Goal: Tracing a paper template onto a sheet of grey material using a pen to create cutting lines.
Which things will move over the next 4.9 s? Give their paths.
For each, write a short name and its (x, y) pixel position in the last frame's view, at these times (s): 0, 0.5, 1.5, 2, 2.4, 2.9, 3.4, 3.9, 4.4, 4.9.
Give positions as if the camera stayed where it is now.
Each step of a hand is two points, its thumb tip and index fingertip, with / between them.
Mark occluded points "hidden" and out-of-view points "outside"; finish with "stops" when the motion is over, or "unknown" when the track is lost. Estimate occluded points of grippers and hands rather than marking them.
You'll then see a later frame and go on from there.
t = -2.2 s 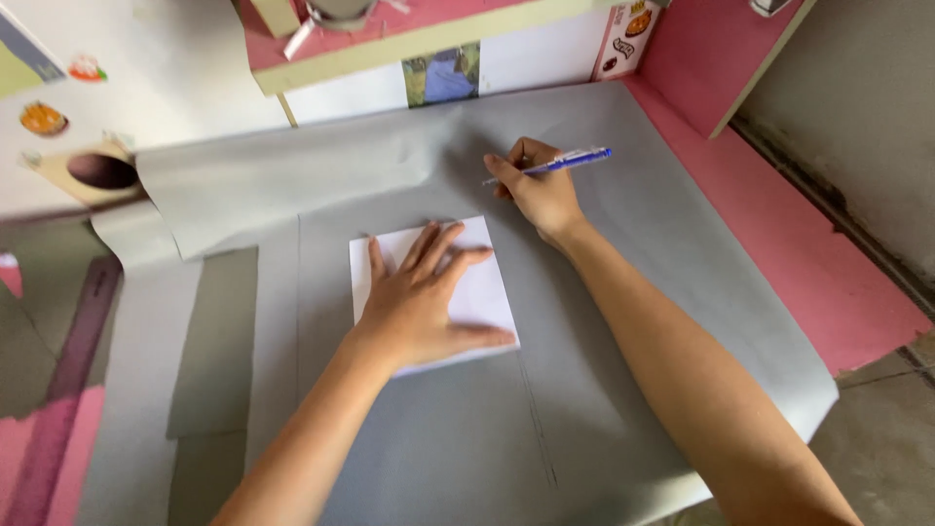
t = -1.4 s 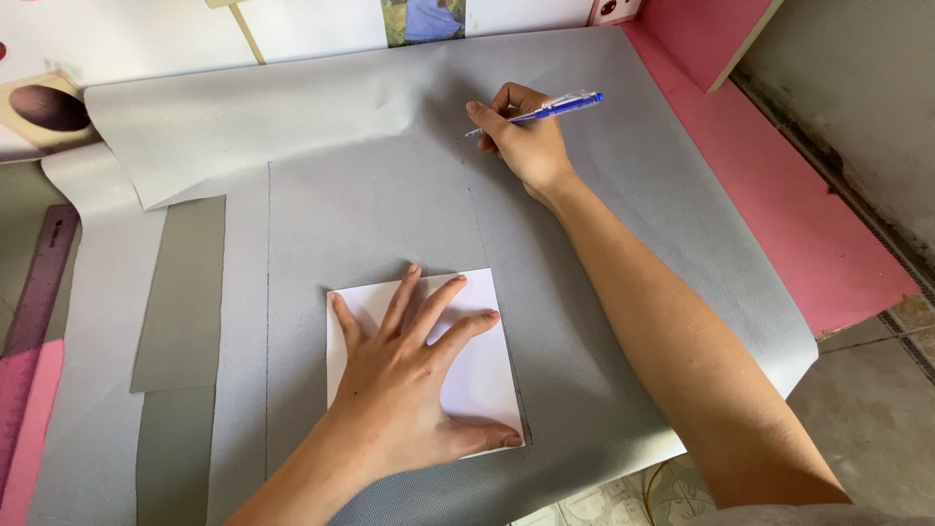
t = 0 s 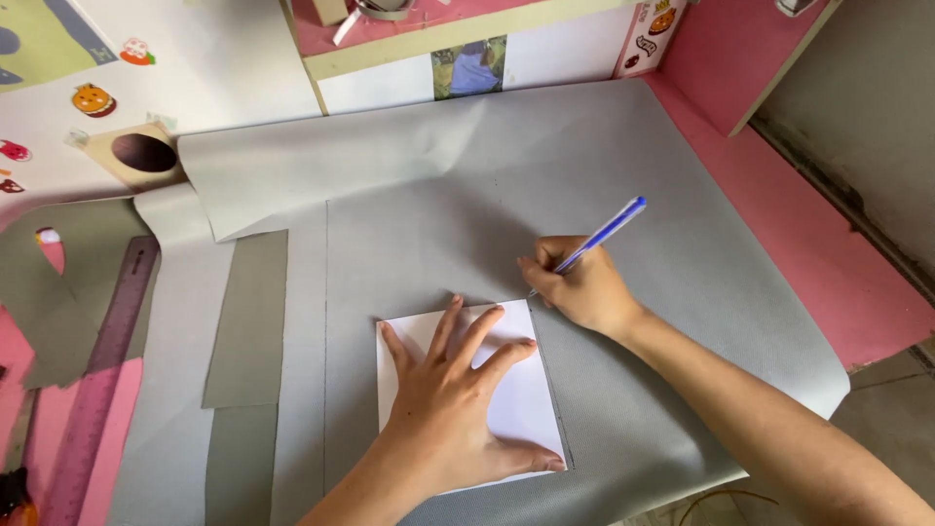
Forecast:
white square paper template: (467, 397) (468, 396) (466, 396) (442, 259) (445, 245) stops
blue ballpoint pen: (587, 245) (575, 252) (608, 231) (620, 213) stops
left hand: (559, 474)/(532, 351) (557, 474)/(532, 352) (554, 474)/(534, 353) (520, 303)/(498, 227) (519, 290)/(501, 216) (521, 290)/(503, 211) (523, 290)/(497, 205) stops
right hand: (522, 261)/(557, 286) (518, 270)/(554, 286) (529, 241)/(565, 267) (546, 221)/(555, 243) (544, 217)/(552, 242) stops

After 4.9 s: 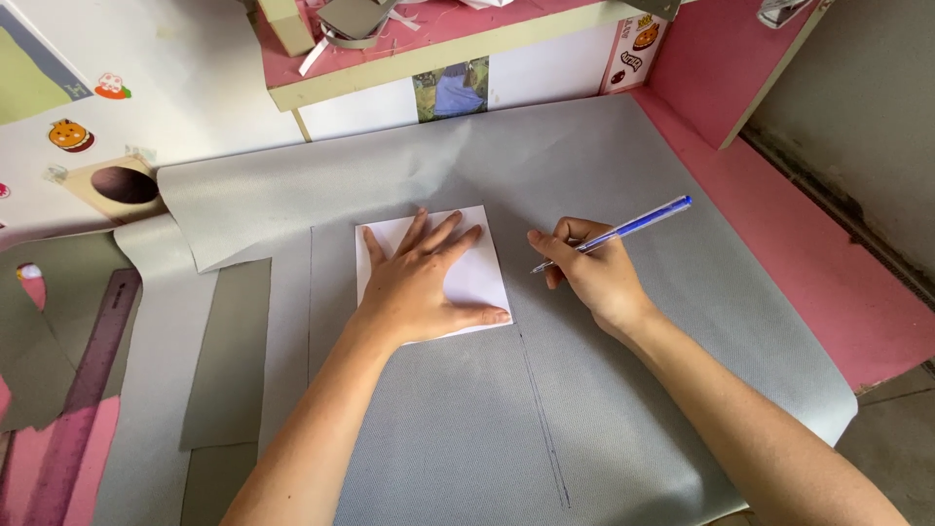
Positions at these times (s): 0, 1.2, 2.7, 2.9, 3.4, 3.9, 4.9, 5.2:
white square paper template: (431, 275) (426, 276) (422, 283) (344, 351) (443, 450) (406, 460) (389, 450) (389, 448)
blue ballpoint pen: (612, 235) (534, 167) (541, 164) stops
left hand: (508, 320)/(480, 233) (503, 323)/(474, 233) (497, 332)/(470, 242) (418, 405)/(397, 295) outside/(499, 384) (473, 507)/(486, 425) outside/(375, 458) outside/(373, 457)
right hand: (528, 237)/(544, 262) (469, 172)/(487, 189) (476, 172)/(499, 187) (475, 165)/(503, 183) stops

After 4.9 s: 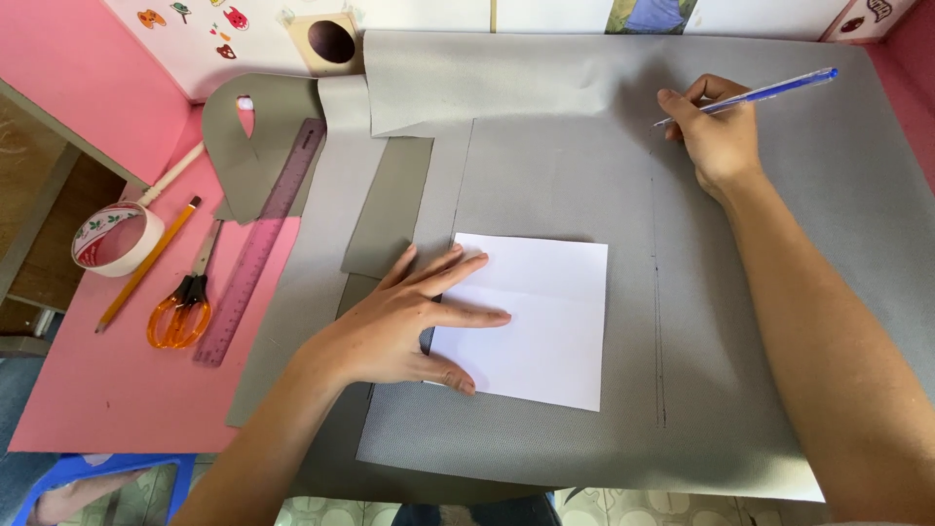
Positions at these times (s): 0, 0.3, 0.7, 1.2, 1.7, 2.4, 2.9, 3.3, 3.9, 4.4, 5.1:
white square paper template: (522, 317) (521, 316) (522, 315) (553, 319) (566, 320) (572, 319) stops
left hand: (471, 394)/(506, 321) (472, 393)/(505, 320) (472, 395)/(507, 322) (506, 402)/(536, 328) (518, 407)/(548, 327) (628, 411)/(655, 315) (629, 416)/(657, 321) (631, 414)/(656, 320) (633, 413)/(659, 318) (631, 418)/(660, 319) (630, 416)/(656, 312)

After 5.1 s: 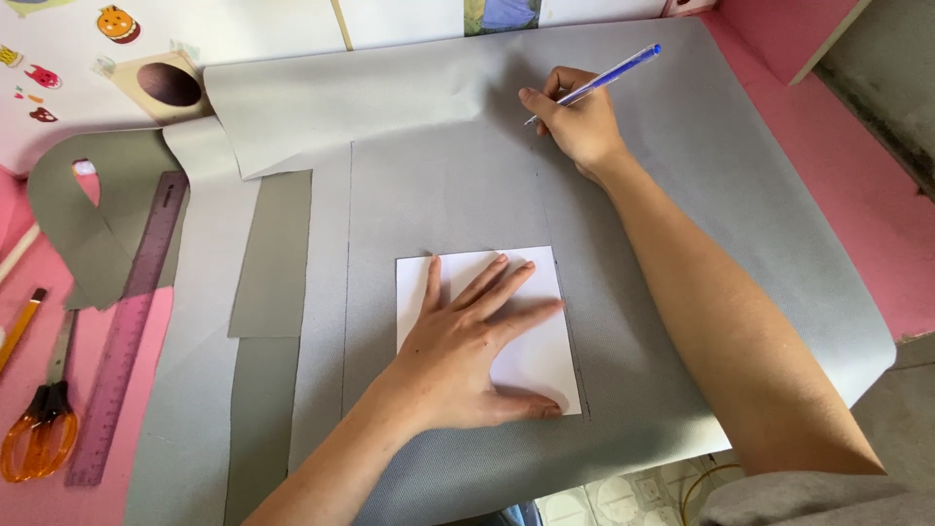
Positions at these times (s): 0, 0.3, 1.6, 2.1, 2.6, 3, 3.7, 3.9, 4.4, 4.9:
white square paper template: (485, 335) (484, 336) (484, 343) (479, 346) (483, 342) (483, 342) (485, 342) (432, 323) (473, 203) (473, 197)
blue ballpoint pen: (593, 85) (591, 87) (613, 207) (615, 204) (612, 210) (611, 210) (632, 196) (641, 194) (660, 204) (663, 200)
left hand: (554, 418)/(558, 307) (556, 421)/(544, 290) (556, 421)/(541, 293) (558, 425)/(540, 294) (558, 417)/(544, 294) (559, 420)/(545, 294) (555, 416)/(544, 293) (508, 380)/(490, 269) (544, 249)/(523, 162) (539, 250)/(526, 163)
right hand: (521, 92)/(550, 112) (521, 94)/(549, 114) (547, 219)/(580, 238) (543, 215)/(570, 234) (554, 226)/(584, 236) (554, 225)/(583, 235) (563, 209)/(592, 225) (559, 196)/(592, 221) (574, 198)/(589, 222) (571, 196)/(590, 223)

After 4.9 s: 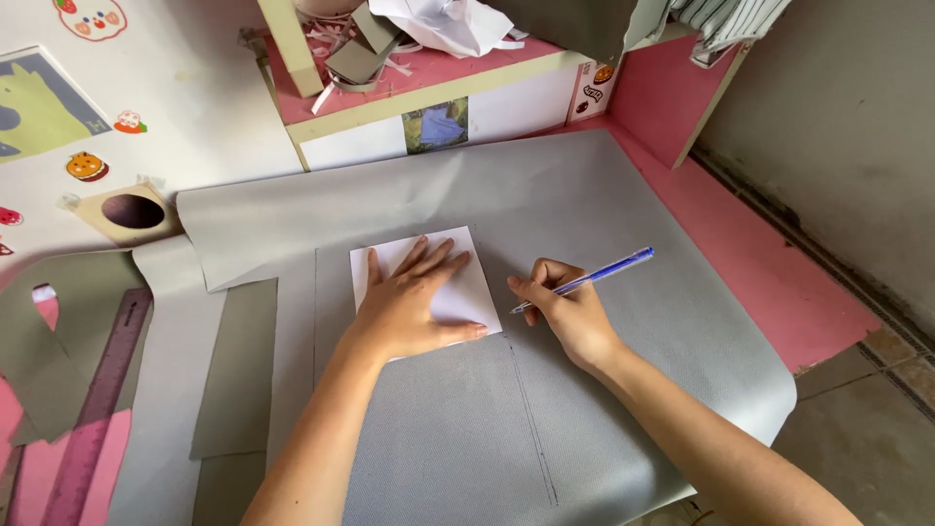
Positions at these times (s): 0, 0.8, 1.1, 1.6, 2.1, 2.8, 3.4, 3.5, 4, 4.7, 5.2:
blue ballpoint pen: (584, 281) (583, 280) (584, 279) (583, 279) (584, 279) (560, 208) (516, 192) (517, 191) stops
right hand: (509, 283)/(528, 305) (506, 281)/(527, 302) (507, 279)/(526, 300) (507, 278)/(527, 300) (507, 279)/(527, 301) (477, 217)/(495, 229) (475, 207)/(486, 215) (475, 204)/(486, 213) (475, 204)/(485, 212) (470, 200)/(480, 211) (468, 179)/(476, 201)

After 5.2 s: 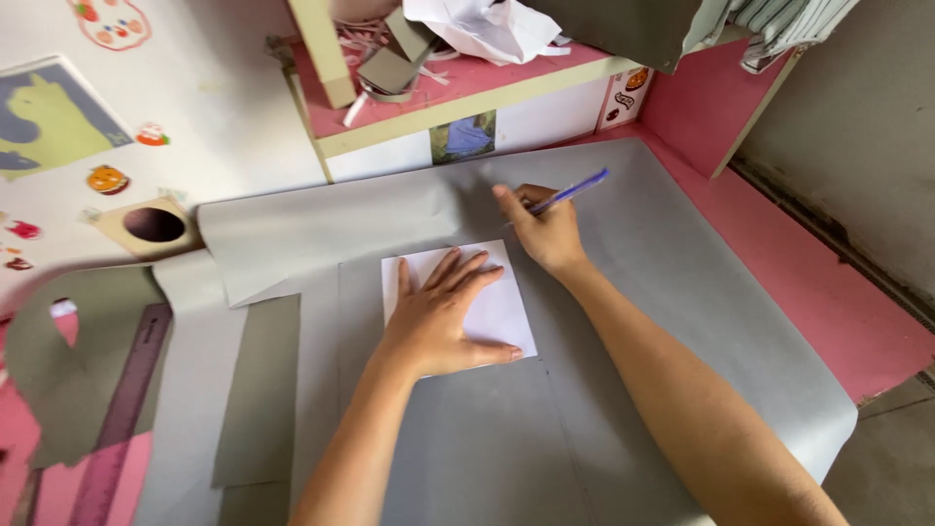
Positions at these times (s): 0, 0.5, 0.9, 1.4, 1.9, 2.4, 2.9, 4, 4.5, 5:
white square paper template: (457, 308) (411, 356) (199, 413) (116, 461) outside (75, 518) outside outside stops
blue ballpoint pen: (557, 199) (625, 381) (640, 405) (770, 525) outside outside outside outside outside outside
left hand: (517, 359)/(500, 274) (482, 400)/(465, 316) (250, 463)/(280, 420) (189, 477)/(199, 449) outside/(206, 519) outside outside outside outside outside
right hand: (498, 189)/(505, 211) (584, 342)/(560, 322) (589, 386)/(601, 334) (733, 442)/(714, 398) outside/(804, 510) outside/(748, 486) outside outside outside outside

